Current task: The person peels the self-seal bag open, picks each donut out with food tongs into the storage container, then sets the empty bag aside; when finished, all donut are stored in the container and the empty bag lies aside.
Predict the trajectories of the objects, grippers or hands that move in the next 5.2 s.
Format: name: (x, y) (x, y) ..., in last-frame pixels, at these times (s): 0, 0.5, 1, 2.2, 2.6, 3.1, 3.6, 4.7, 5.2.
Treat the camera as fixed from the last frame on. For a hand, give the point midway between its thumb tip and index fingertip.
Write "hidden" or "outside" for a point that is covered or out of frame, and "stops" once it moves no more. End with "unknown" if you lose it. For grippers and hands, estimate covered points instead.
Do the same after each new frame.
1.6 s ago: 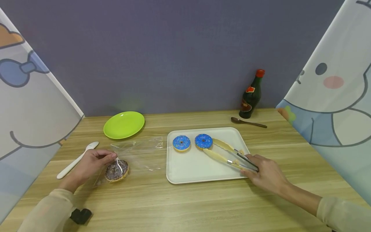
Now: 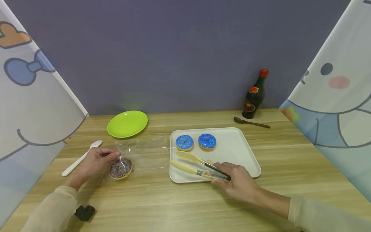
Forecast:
yellow-tipped food tongs: (201, 168) (193, 164) (184, 161) (163, 162) (162, 162) (159, 163) (157, 163) (172, 163) (185, 162)
chocolate sprinkled donut: (121, 168) (121, 168) (121, 168) (121, 168) (121, 168) (121, 168) (121, 169) (138, 162) (151, 157)
right hand: (212, 177) (203, 171) (193, 167) (171, 165) (170, 163) (167, 164) (166, 164) (183, 168) (198, 167)

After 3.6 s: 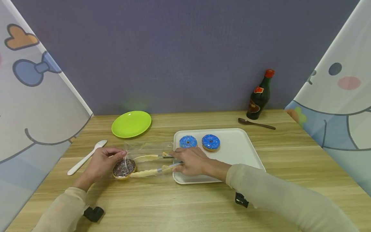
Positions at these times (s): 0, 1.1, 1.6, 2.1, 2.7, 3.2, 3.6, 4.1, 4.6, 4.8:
yellow-tipped food tongs: (160, 164) (175, 164) (188, 163) (199, 167) (215, 173) (235, 178) (260, 178) (272, 167) (269, 164) (269, 164)
chocolate sprinkled donut: (124, 169) (141, 162) (154, 157) (165, 160) (180, 162) (198, 163) (222, 157) (236, 146) stops
right hand: (169, 165) (186, 169) (201, 169) (213, 173) (231, 181) (252, 189) (279, 192) (291, 181) (287, 176) (287, 176)

